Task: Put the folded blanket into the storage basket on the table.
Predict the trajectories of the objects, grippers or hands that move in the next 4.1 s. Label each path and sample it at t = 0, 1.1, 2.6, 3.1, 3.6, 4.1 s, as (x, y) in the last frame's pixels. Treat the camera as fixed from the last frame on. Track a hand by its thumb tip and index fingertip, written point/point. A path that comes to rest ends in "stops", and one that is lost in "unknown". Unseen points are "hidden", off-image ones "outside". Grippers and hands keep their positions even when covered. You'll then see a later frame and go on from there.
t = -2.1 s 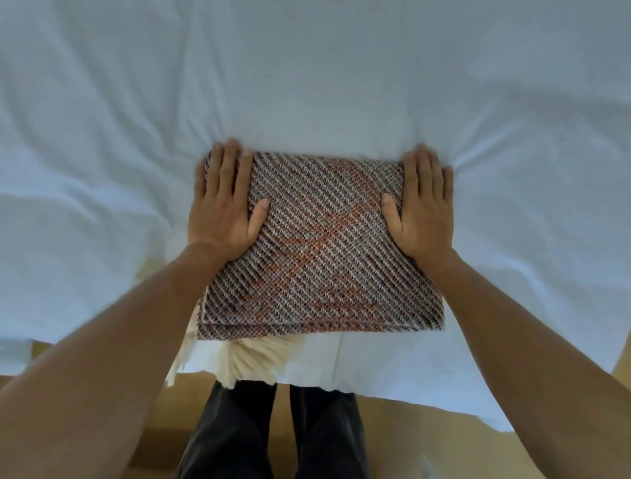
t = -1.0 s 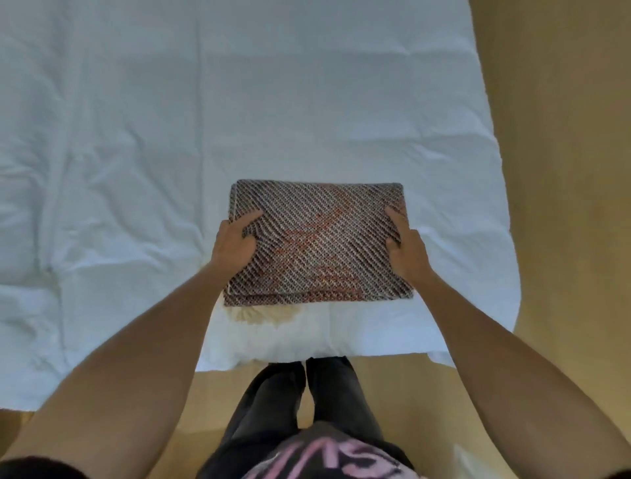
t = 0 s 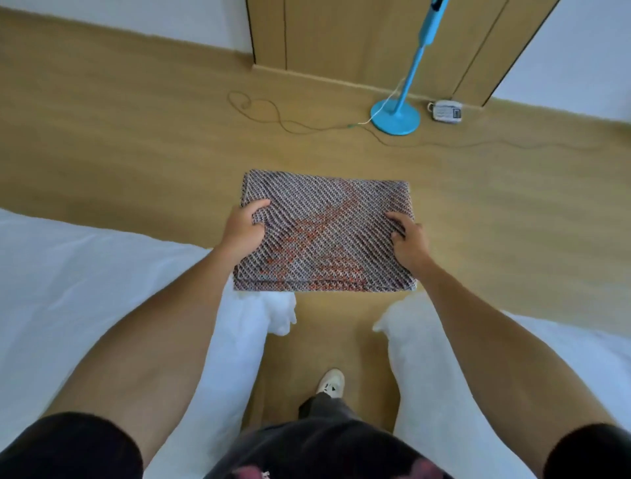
brown woven folded blanket: (325, 233) (589, 164) outside outside outside outside
left hand: (256, 224)/(269, 197) (560, 114)/(586, 112) outside outside outside outside
right hand: (397, 234)/(386, 214) outside outside outside outside outside

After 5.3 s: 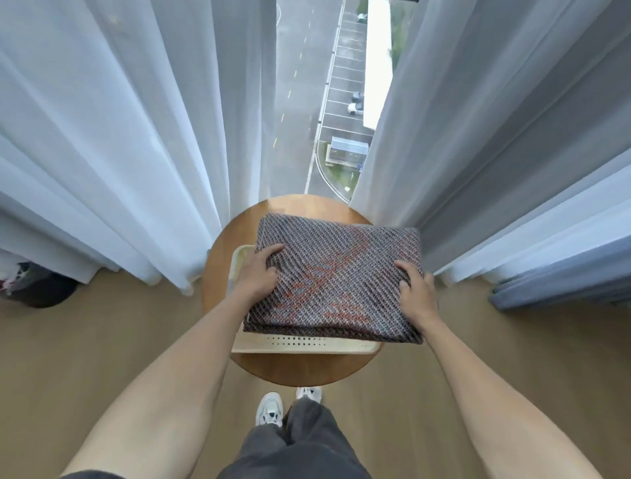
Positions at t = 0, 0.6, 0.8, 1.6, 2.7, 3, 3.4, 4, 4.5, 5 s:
brown woven folded blanket: (335, 278) (301, 290) (301, 290) (300, 296) (306, 295) stops
left hand: (272, 267)/(285, 245) (247, 296)/(254, 274) (250, 297)/(256, 275) (277, 308)/(270, 290) (297, 332)/(298, 303) (291, 336)/(294, 305) (270, 347)/(289, 312) (241, 336)/(275, 308) (258, 339)/(283, 318) (341, 299)/(341, 269)
right hand: (405, 280)/(395, 261) (360, 298)/(353, 281) (357, 299)/(351, 282) (328, 309)/(334, 290) (308, 329)/(309, 297) (309, 332)/(310, 300) (327, 349)/(316, 308) (349, 339)/(320, 309) (341, 338)/(327, 305) (357, 310)/(377, 292)

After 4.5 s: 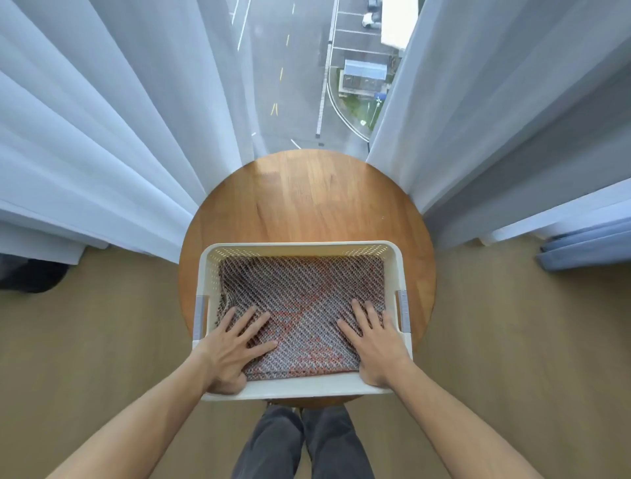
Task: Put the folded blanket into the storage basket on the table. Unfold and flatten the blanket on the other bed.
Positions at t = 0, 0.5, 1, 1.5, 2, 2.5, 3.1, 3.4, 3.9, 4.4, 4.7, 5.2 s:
left hand: (247, 368)/(279, 334) (356, 343)/(355, 286) outside unknown
right hand: (358, 356)/(339, 312) (381, 357)/(413, 320) outside unknown

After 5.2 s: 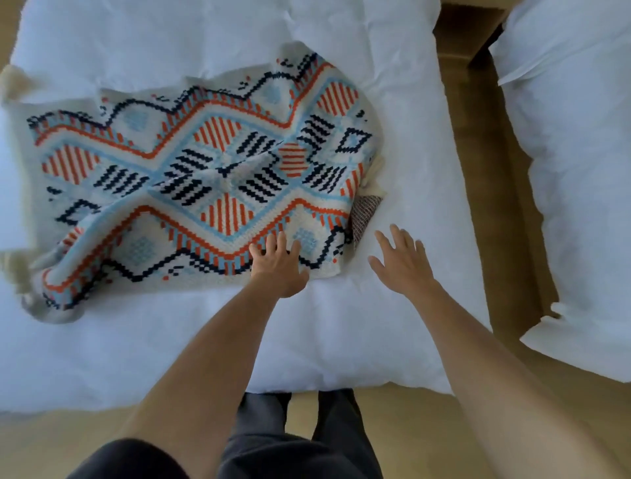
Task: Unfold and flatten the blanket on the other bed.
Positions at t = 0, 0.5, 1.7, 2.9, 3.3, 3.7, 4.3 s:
geometric patterned blanket with tassels: (202, 180) (202, 180) (259, 188) (237, 193) (237, 193) (217, 192) (216, 190)
left hand: (307, 266)/(296, 236) (335, 279)/(341, 266) (352, 298)/(362, 282) (266, 303)/(271, 274) (125, 315)/(130, 286) (37, 330)/(36, 296) (12, 349)/(26, 337)
right hand: (372, 255)/(380, 228) (366, 237)/(359, 230) (446, 272)/(441, 265) (335, 277)/(331, 266) (215, 285)/(211, 267) (149, 300)/(136, 276) (159, 318)/(147, 311)

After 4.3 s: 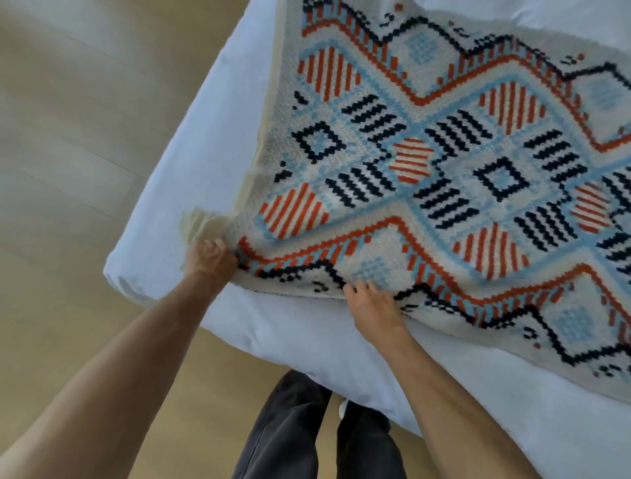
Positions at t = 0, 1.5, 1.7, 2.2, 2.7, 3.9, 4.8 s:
geometric patterned blanket with tassels: (493, 183) (496, 186) (496, 186) (512, 175) (470, 177) (542, 167) (582, 156)
left hand: (217, 262)/(224, 251) (618, 227)/(628, 203) (623, 200)/outside (610, 175)/outside (612, 174)/(600, 147) (623, 174)/outside (628, 177)/outside
right hand: (367, 304)/(353, 288) outside outside outside outside outside outside

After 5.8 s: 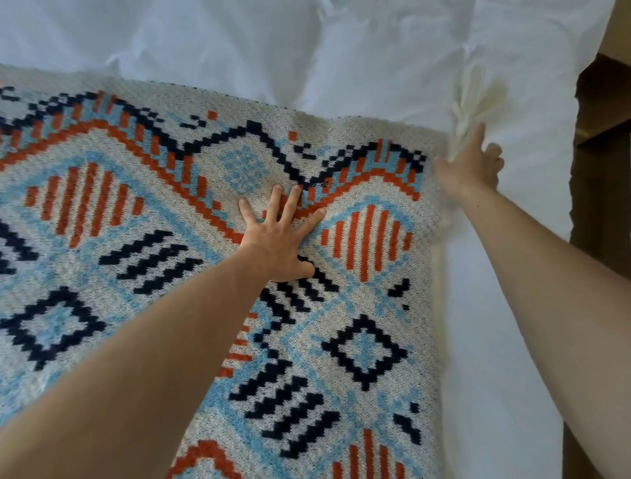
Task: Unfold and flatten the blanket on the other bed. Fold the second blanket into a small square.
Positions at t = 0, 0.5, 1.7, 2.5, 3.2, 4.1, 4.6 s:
geometric patterned blanket with tassels: (118, 291) (139, 316) outside outside outside outside outside
left hand: (320, 264)/(323, 204) (327, 283)/(326, 234) outside outside outside outside outside
right hand: (441, 156)/(482, 122) (423, 327)/(444, 292) outside outside unknown

